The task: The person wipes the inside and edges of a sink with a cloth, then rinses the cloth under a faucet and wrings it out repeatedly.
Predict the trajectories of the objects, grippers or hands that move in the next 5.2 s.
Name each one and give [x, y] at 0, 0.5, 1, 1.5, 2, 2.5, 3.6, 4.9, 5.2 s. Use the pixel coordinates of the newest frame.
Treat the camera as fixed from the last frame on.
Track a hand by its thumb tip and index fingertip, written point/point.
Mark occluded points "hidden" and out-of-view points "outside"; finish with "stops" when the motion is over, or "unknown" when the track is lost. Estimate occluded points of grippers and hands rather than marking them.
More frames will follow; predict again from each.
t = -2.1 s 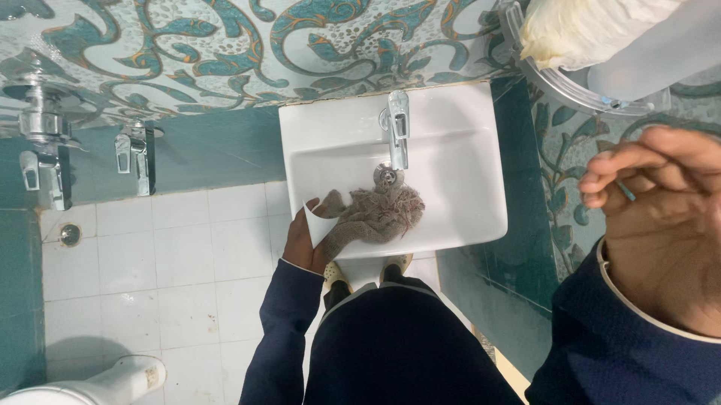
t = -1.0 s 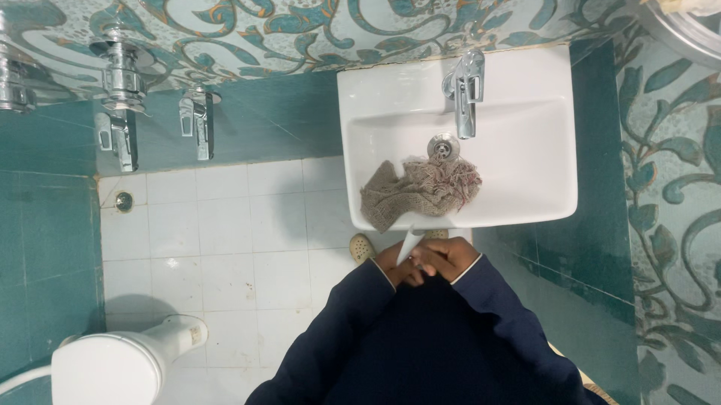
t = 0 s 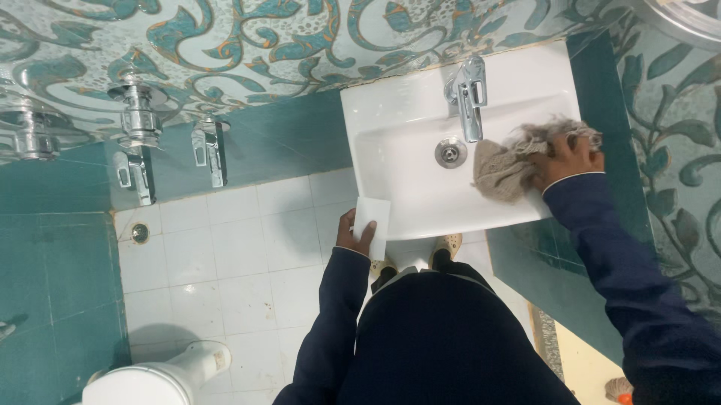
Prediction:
gray-brown frayed cloth: [530, 158] [480, 138] [388, 212] [570, 143] [546, 54] [550, 131] [509, 186] [481, 199] [488, 196]
small white paper: [372, 225] [352, 225] [337, 282] [342, 265] [348, 275] [361, 256] [350, 287] [357, 288] [358, 281]
left hand: [373, 224]/[357, 210] [357, 230]/[358, 227] [346, 275]/[342, 266] [352, 265]/[346, 257] [363, 264]/[355, 256] [373, 254]/[367, 246] [355, 300]/[351, 292] [357, 296]/[355, 287] [358, 280]/[355, 271]
right hand: [529, 181]/[528, 163] [464, 151]/[477, 129] [401, 233]/[397, 208] [587, 162]/[603, 133] [497, 83]/[498, 55] [558, 157]/[545, 140] [517, 227]/[519, 204] [534, 241]/[533, 218] [542, 235]/[543, 212]

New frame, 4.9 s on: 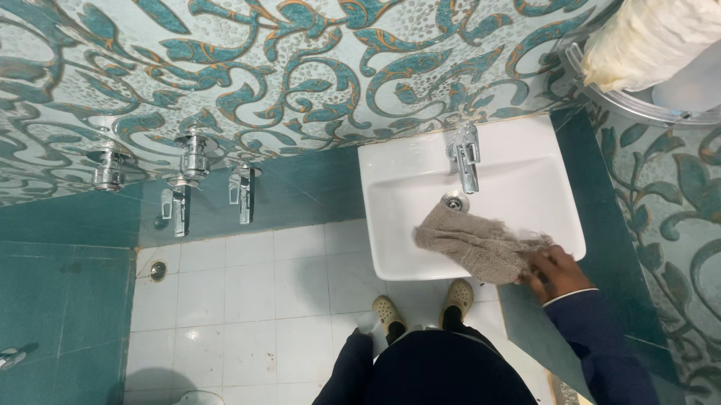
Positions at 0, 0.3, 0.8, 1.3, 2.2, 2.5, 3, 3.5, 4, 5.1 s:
gray-brown frayed cloth: [482, 244] [488, 242] [469, 233] [474, 232] [471, 218] [472, 218] [467, 216] stops
small white paper: [366, 322] [367, 317] [359, 268] [361, 266] [343, 238] [343, 213] [343, 168] [349, 165] [349, 164] [359, 163]
left hand: [366, 328]/[364, 321] [367, 314]/[365, 307] [363, 264]/[359, 255] [359, 254]/[355, 248] [345, 241]/[329, 238] [343, 209]/[333, 206] [341, 164]/[338, 161] [352, 164]/[351, 158] [351, 163]/[344, 157] [346, 157]/[357, 158]
right hand: [527, 278]/[525, 258] [534, 273]/[534, 253] [477, 262]/[482, 249] [480, 261]/[483, 249] [485, 245]/[486, 238] [487, 243]/[488, 236] [485, 233]/[488, 235] stops

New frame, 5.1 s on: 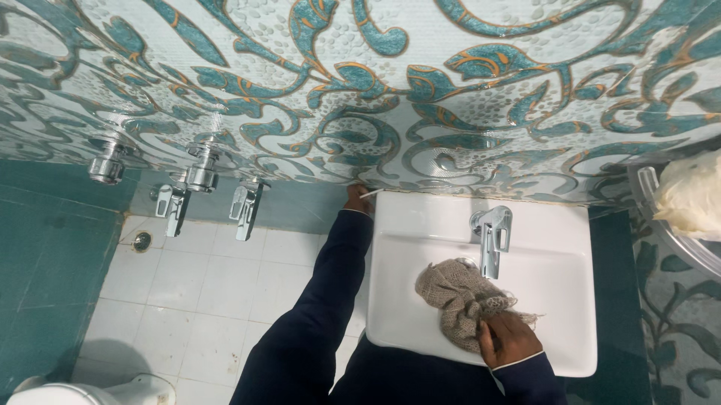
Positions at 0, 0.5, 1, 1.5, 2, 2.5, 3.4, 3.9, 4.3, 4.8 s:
gray-brown frayed cloth: [463, 301] [465, 300] [463, 302] [466, 302] [464, 301] [464, 297] [474, 298] [455, 275] [459, 274] [546, 328]
left hand: [357, 186]/[369, 190] [368, 190]/[366, 190] [370, 191]/[364, 189] [372, 195]/[373, 188] [367, 194]/[370, 185] [364, 195]/[370, 192] [473, 347]/[469, 291] [454, 310]/[452, 267] [456, 288]/[454, 257] [524, 380]/[541, 327]
right hand: [483, 326]/[486, 324] [485, 327]/[486, 321] [486, 325]/[486, 322] [488, 326]/[489, 321] [486, 322]/[485, 321] [486, 323]/[487, 319] [490, 325]/[493, 316] [442, 296]/[454, 266] [458, 283]/[457, 265] [529, 352]/[540, 325]

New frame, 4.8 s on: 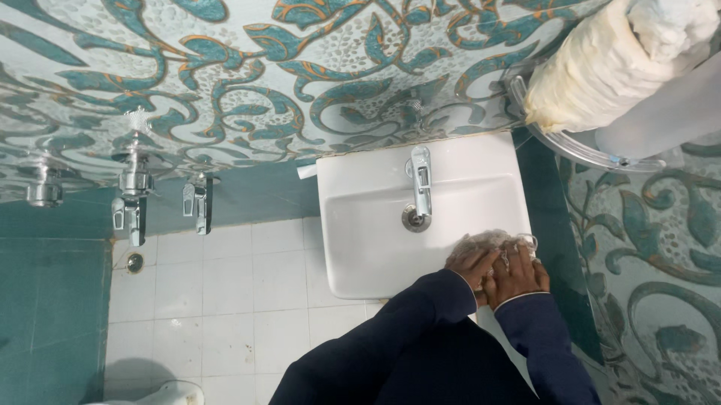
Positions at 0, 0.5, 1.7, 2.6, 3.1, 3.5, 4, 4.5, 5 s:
gray-brown frayed cloth: [491, 250] [370, 269] [388, 284] stops
left hand: [489, 302]/[495, 251] [386, 311]/[370, 275] outside/[552, 390] [511, 260]/[540, 251] [514, 345]/[539, 302] [505, 284]/[501, 265] [496, 359]/[508, 334] [431, 183]/[439, 175] [361, 145]/[355, 141]
right hand: [487, 276]/[494, 250] [380, 284]/[379, 256] [536, 137]/[519, 134] [512, 130]/[489, 124] [556, 144]/[536, 124] [571, 130]/[559, 103] [556, 132]/[536, 114] [489, 158]/[485, 179] [355, 230]/[351, 218]

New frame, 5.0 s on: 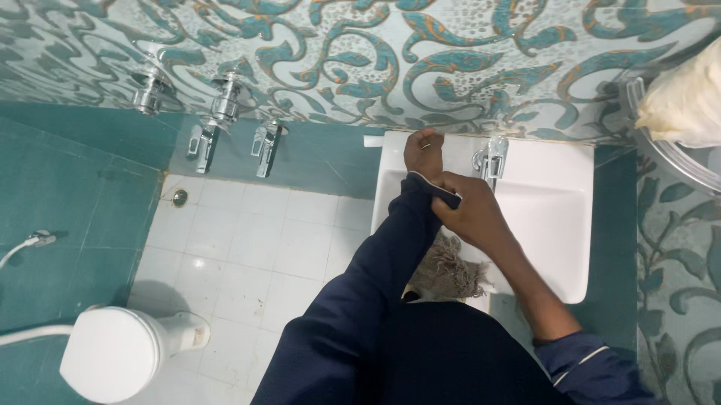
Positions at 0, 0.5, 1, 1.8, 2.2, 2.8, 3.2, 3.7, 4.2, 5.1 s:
gray-brown frayed cloth: [444, 270] [444, 270] [444, 270] [412, 239] [456, 226] [437, 207] [446, 233] [508, 213] [401, 225] [571, 206]
left hand: [441, 134]/[436, 130] [374, 126]/[373, 124] [309, 120]/[306, 118] [419, 245]/[418, 228] [468, 250]/[457, 224] [432, 229]/[430, 214] [440, 259]/[439, 250] [494, 236]/[504, 222] [408, 263]/[405, 248] [570, 233]/[597, 204]
right hand: [429, 202]/[427, 191] [391, 239]/[372, 216] [367, 245]/[362, 228] [426, 284]/[422, 258] [473, 260]/[470, 256] [433, 236]/[445, 210] [445, 265]/[447, 247] [497, 237]/[516, 217] [411, 274]/[406, 249] [588, 220]/[599, 212]

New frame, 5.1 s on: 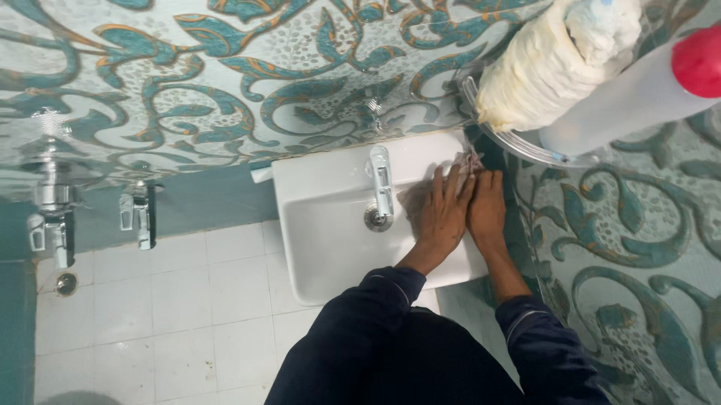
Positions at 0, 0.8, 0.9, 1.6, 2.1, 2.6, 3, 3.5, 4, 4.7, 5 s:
gray-brown frayed cloth: [448, 189] [447, 195] [453, 209] [311, 255] [427, 249] [337, 224] [329, 282] [421, 250] [328, 271] [394, 267] [392, 273]
left hand: [460, 206]/[472, 175] [453, 199]/[474, 175] [453, 219]/[475, 200] [318, 263]/[308, 255] [451, 265]/[452, 231] [337, 226]/[334, 207] [374, 285]/[367, 254] [447, 290]/[454, 254] [336, 305]/[326, 270] [382, 290]/[375, 258] [388, 298]/[372, 278]
right hand: [471, 188]/[477, 179] [483, 192]/[478, 167] [487, 214]/[477, 188] [323, 276]/[313, 247] [457, 253]/[462, 236] [345, 226]/[349, 213] [379, 267]/[381, 256] [462, 263]/[476, 254] [335, 303]/[342, 287] [422, 255]/[413, 240] [426, 263]/[418, 254]

